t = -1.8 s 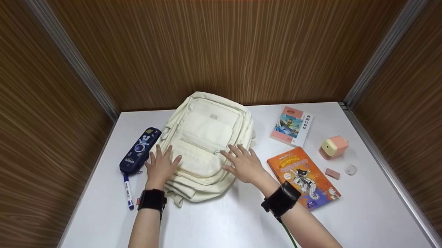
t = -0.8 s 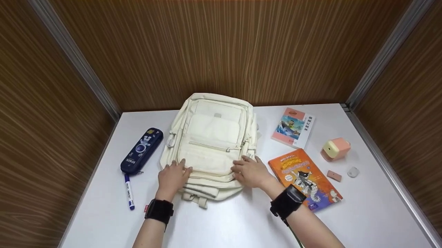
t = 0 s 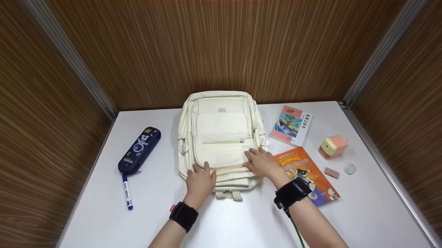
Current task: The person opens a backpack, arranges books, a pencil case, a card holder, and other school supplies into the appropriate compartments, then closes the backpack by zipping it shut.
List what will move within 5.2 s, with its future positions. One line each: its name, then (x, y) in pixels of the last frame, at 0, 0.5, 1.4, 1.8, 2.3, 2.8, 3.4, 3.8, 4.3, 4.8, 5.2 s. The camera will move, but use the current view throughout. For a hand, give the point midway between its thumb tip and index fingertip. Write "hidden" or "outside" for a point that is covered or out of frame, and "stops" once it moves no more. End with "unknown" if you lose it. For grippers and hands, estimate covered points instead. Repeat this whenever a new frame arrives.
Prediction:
right hand: (248, 156) (248, 154) (270, 142) (263, 137) (261, 134) (267, 134) (266, 135) (268, 140) (273, 138) (276, 145) (278, 155)

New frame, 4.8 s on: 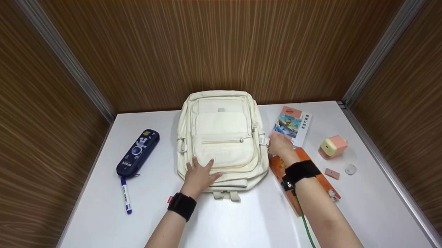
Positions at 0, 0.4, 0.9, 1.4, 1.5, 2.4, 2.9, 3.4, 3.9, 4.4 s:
left hand: (221, 164) (221, 164) (222, 164) (222, 165) (223, 165) (222, 162) (221, 163) (239, 176) (246, 176) (246, 179)
right hand: (276, 146) (278, 157) (277, 164) (275, 168) (275, 172) (254, 180) (253, 177) (251, 178) (246, 180) (252, 172)

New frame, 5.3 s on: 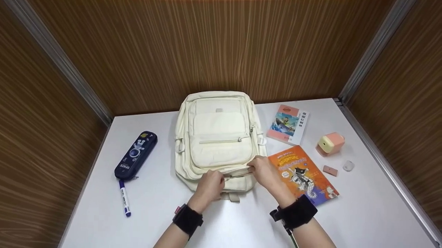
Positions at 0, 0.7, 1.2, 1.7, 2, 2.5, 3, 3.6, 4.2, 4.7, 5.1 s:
left hand: (225, 181) (211, 181) (217, 177) (210, 179) (199, 177) (182, 176) (178, 168) (178, 154) (179, 151) (221, 162) (218, 163)
right hand: (252, 167) (244, 171) (225, 171) (230, 169) (230, 166) (230, 164) (231, 165) (233, 166) (234, 165) (233, 161) (236, 159)

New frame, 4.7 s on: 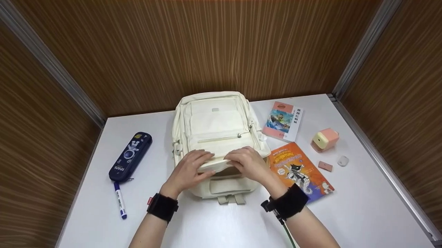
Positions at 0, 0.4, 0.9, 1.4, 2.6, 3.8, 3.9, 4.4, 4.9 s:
cream backpack: (219, 143) (220, 143) (219, 144) (219, 144) (217, 148) (210, 149) stops
left hand: (217, 161) (214, 162) (212, 160) (212, 161) (192, 131) (180, 123) (180, 124) (181, 127) (182, 129)
right hand: (229, 160) (231, 158) (236, 155) (241, 155) (228, 173) (244, 172) (254, 165) (289, 164) (293, 164)

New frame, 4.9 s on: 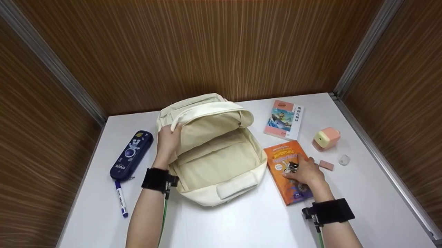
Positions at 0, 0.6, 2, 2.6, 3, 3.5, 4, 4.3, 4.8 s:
orange book: (292, 171) (293, 171) (292, 161) (271, 143) (243, 153) (244, 156) (230, 154) (221, 151) (213, 147)
left hand: (183, 127) (184, 128) (182, 124) (185, 121) stops
right hand: (294, 162) (309, 173) (311, 155) (294, 141) (265, 149) (269, 160) (256, 154) (248, 151) (242, 144)

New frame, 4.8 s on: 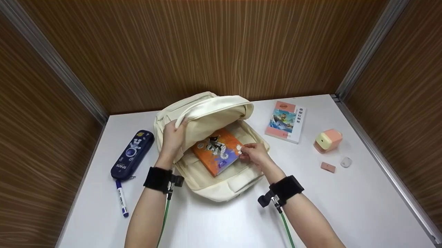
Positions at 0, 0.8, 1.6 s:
orange book: (217, 149) (208, 147) (208, 147)
right hand: (245, 146) (246, 134) (275, 134)

